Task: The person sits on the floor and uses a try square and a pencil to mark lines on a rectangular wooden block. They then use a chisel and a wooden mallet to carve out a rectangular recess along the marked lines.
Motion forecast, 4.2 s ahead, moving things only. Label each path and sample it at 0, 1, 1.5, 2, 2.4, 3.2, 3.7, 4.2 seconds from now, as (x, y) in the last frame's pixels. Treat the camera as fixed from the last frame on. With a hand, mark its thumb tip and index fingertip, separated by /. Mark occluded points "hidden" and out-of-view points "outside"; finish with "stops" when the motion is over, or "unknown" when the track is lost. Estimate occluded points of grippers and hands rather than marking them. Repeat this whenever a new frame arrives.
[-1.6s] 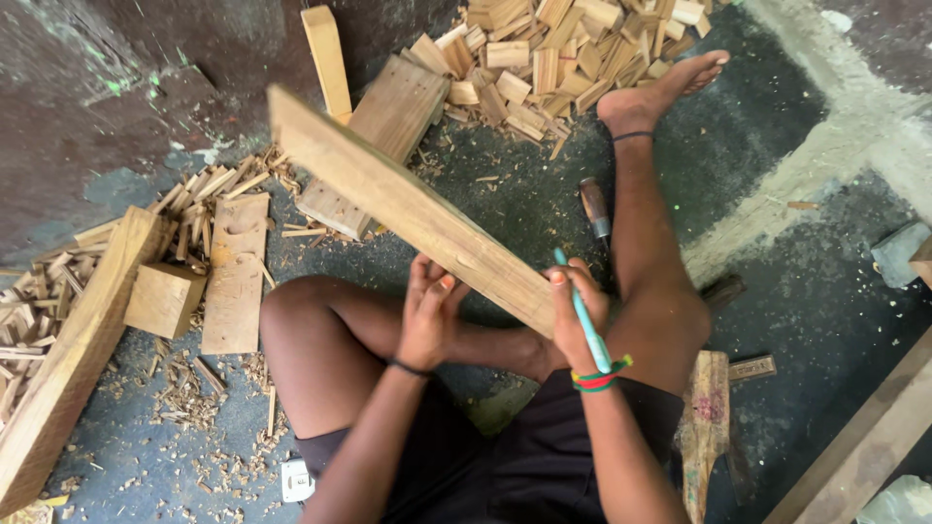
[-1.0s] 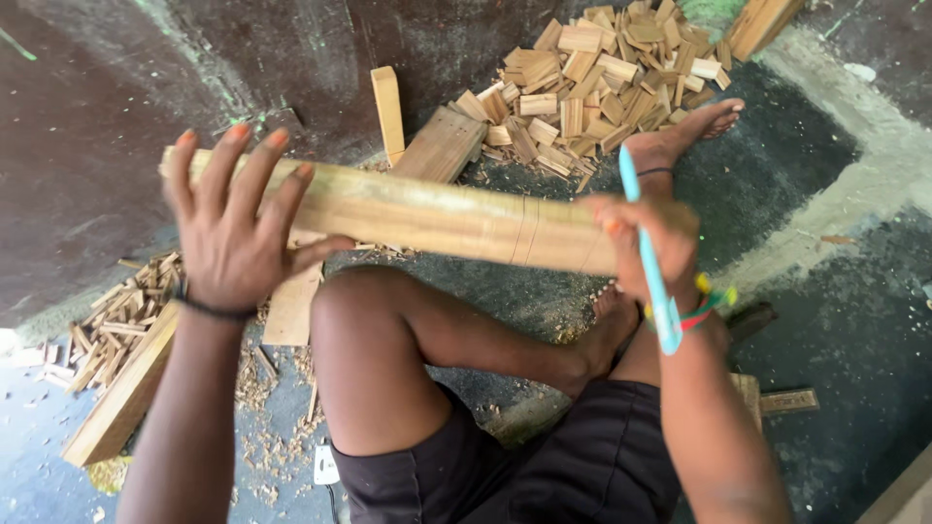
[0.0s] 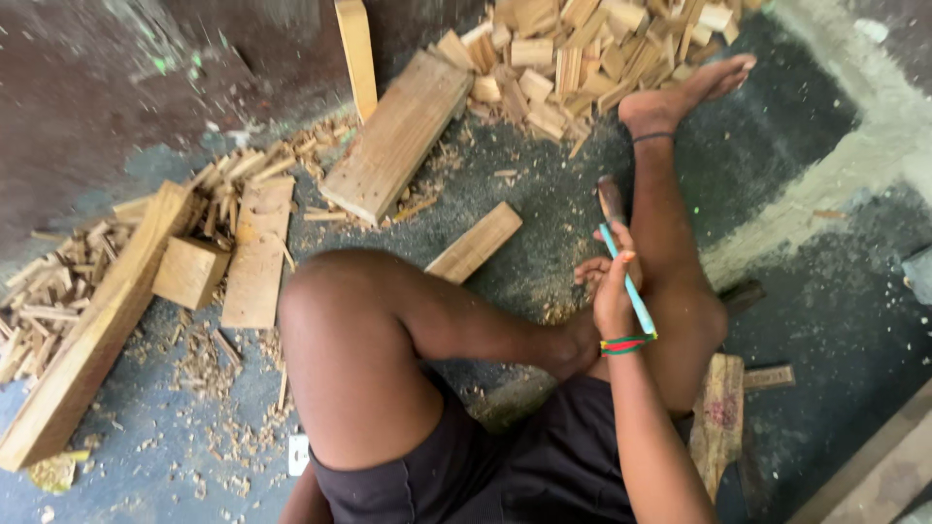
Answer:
turquoise pencil: (628, 282) (542, 277) (526, 273) (528, 272) (525, 272) (522, 274) (536, 274) (818, 358)
left hand: (342, 388)/(340, 354) (332, 385)/(333, 364) (328, 386)/(329, 369) (331, 385)/(330, 366) (329, 381)/(328, 367) (331, 376)/(329, 357) (339, 380)/(332, 352) (325, 304)/(300, 289)
right hand: (631, 248)/(613, 220) (506, 248)/(508, 239) (498, 242)/(496, 235) (499, 241)/(497, 233) (500, 240)/(496, 236) (493, 243)/(490, 241) (505, 243)/(501, 237) (769, 331)/(748, 346)

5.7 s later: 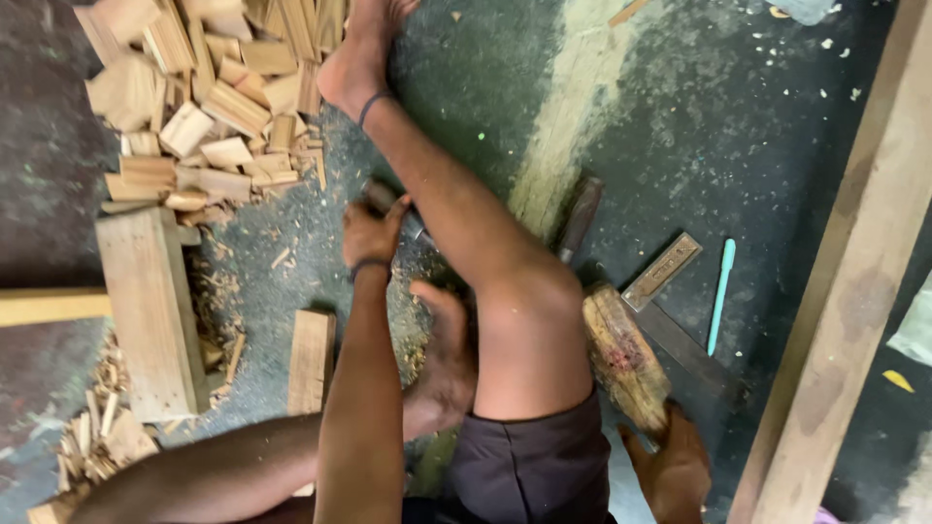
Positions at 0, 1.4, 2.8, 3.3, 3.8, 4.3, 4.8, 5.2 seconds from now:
wooden-handled chisel: (399, 213) (158, 403) outside outside outside outside (50, 434) (105, 400)
wooden mallet with dark handle: (632, 367) (500, 418) (617, 328) (617, 334) (613, 328) (625, 363) (756, 475) (527, 377)
left hand: (409, 205)/(364, 209) (236, 388)/(212, 359) outside outside outside (51, 471)/outside (155, 376)/(125, 366) (192, 358)/(166, 353)
right hand: (601, 408)/(650, 383) (241, 39)/(324, 4) (624, 385)/(632, 370) (620, 395)/(643, 381) (619, 389)/(642, 364) (601, 405)/(623, 390) (646, 444)/(660, 468) (485, 427)/(521, 389)

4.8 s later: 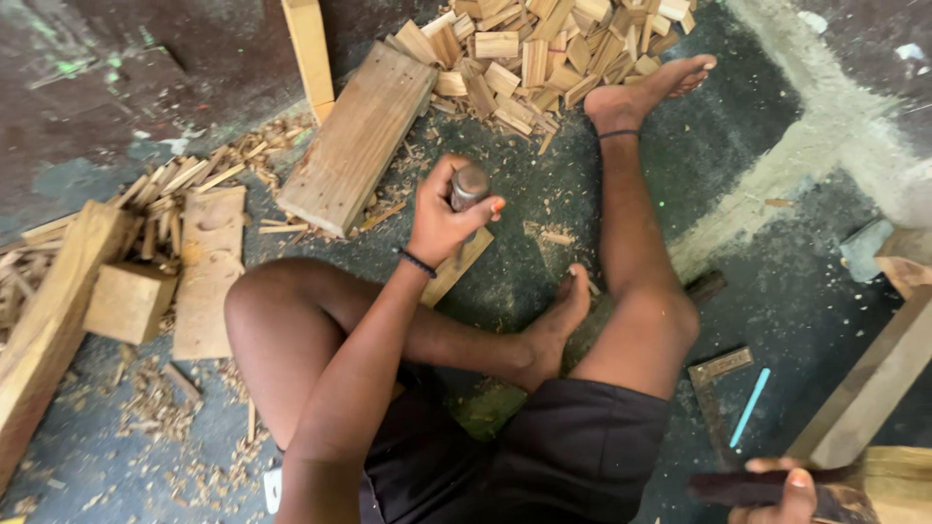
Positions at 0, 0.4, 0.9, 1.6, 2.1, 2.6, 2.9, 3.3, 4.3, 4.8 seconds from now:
wooden-handled chisel: (467, 188) (457, 198) (481, 208) (456, 210) (505, 225) (508, 223) (508, 218) (498, 208) (517, 229) (513, 214)
wooden mallet with dark handle: (859, 488) (787, 351) (784, 372) (809, 380) (836, 407) (921, 316) (747, 269) (616, 240) (838, 411) (764, 248)
left hand: (500, 201)/(477, 180) (486, 208)/(466, 192) (511, 220)/(488, 195) (486, 225)/(472, 209) (517, 242)/(513, 209) (512, 242)/(512, 210) (512, 242)/(509, 210) (509, 232)/(506, 197) (522, 243)/(516, 214) (521, 235)/(514, 210)
right hand: (758, 453)/(767, 471) (687, 378)/(738, 364) (710, 375)/(765, 361) (733, 361)/(801, 349) (768, 389)/(873, 392) (675, 63)/(698, 69) (568, 168)/(619, 137) (587, 310)/(606, 288) outside/(907, 412) (695, 273)/(707, 268)

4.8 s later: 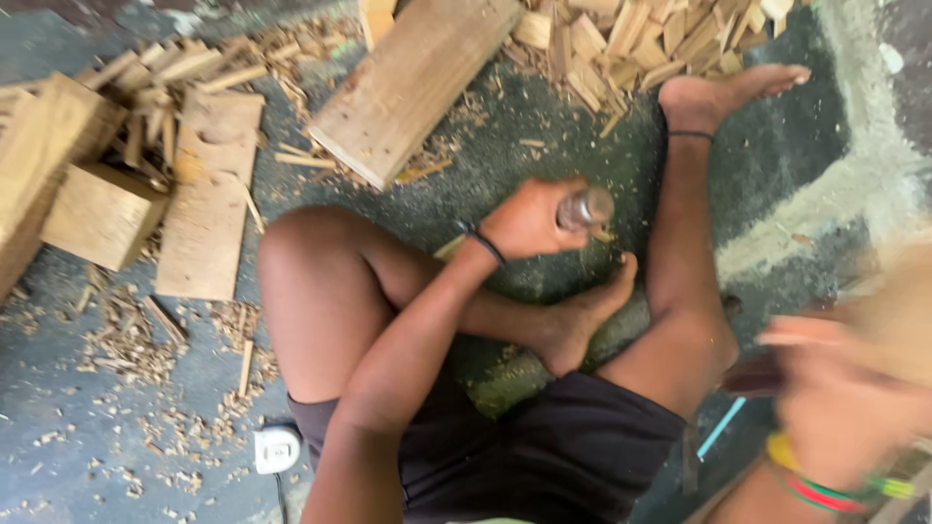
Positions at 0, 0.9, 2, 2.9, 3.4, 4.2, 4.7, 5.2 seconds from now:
wooden-handled chisel: (581, 210) (530, 187) (540, 170) (485, 177) (545, 195) (558, 192) (527, 180) (499, 170)
wooden mallet with dark handle: (866, 335) (854, 413) (894, 414) (794, 267) (845, 367) (866, 441) (643, 257) (739, 294)
left hand: (585, 236)/(582, 204) (557, 205)/(546, 187) (568, 192)/(563, 172) (525, 166)/(514, 166) (568, 215)/(560, 198) (582, 216)/(582, 192) (589, 268)/(593, 236) (524, 180)/(527, 166)
right hand: (780, 336)/(788, 330) (773, 399)/(882, 395) (791, 56)/(821, 76) (690, 332)/(737, 310) (745, 379)/(802, 362) (851, 428)/(908, 418) (664, 346)/(718, 326) (665, 358)/(701, 343)

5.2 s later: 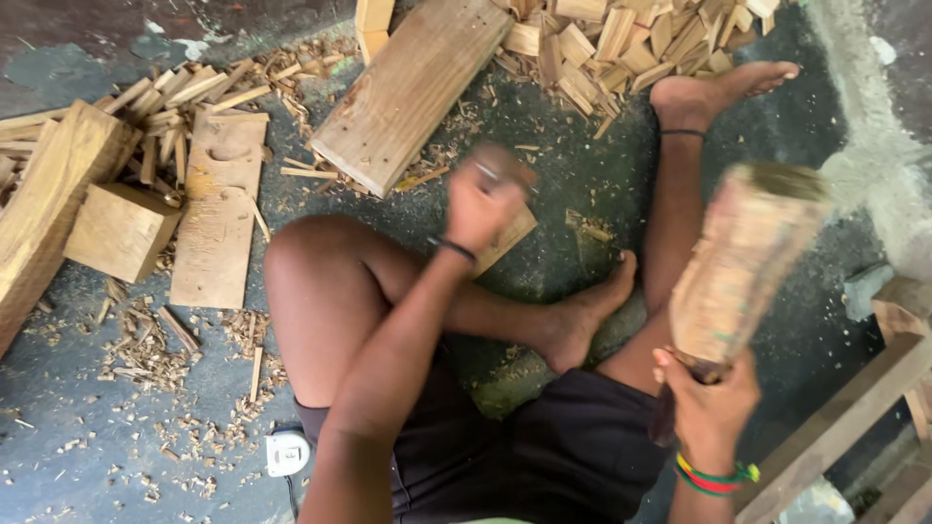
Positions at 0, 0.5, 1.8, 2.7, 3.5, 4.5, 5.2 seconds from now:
wooden-handled chisel: (489, 173) (540, 174) (600, 212) (534, 194) (578, 212) (555, 227) (556, 213)
wooden mallet with dark handle: (731, 284) (862, 401) (806, 257) (858, 419) (865, 446) (700, 291) (690, 376)
left hand: (514, 182)/(517, 168) (563, 202)/(564, 185) (608, 236)/(598, 201) (563, 209)/(542, 192) (592, 232)/(579, 207) (575, 245)/(566, 204) (577, 232)/(563, 212)
right hand: (662, 351)/(697, 335) (779, 369)/(837, 355) (681, 119)/(739, 111) (785, 324)/(826, 303) (718, 52)/(772, 65) (647, 350)/(657, 342) (655, 424)/(663, 424)

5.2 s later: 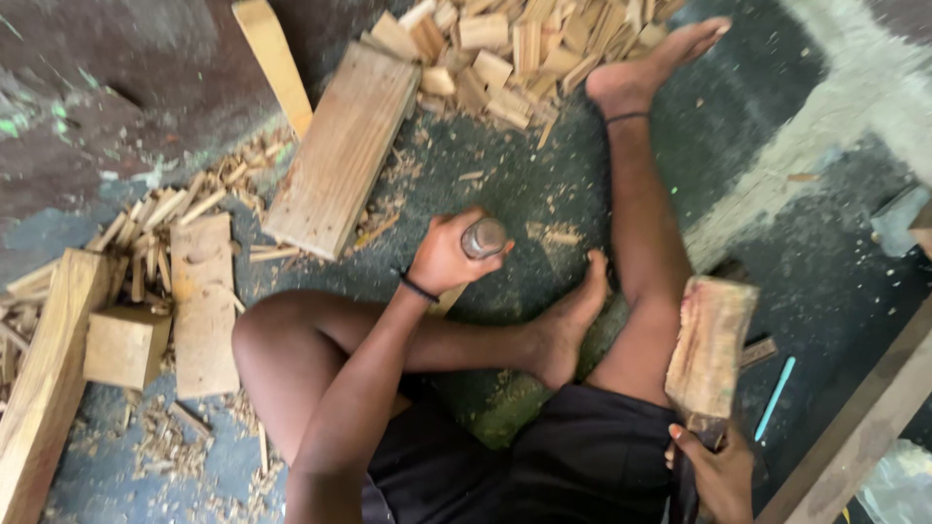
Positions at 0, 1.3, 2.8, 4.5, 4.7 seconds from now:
wooden-handled chisel: (482, 240) (444, 207) (452, 217) (515, 225) (496, 241)
wooden mallet with dark handle: (706, 367) (770, 344) (754, 269) (822, 311) (559, 202)
left hand: (508, 253)/(489, 237) (481, 213)/(461, 205) (478, 224)/(461, 215) (531, 244)/(509, 221) (516, 256)/(505, 227)
right hand: (677, 428)/(688, 425) (686, 402)/(710, 388) (667, 344)/(690, 321) (638, 10)/outside (591, 292)/(635, 205)

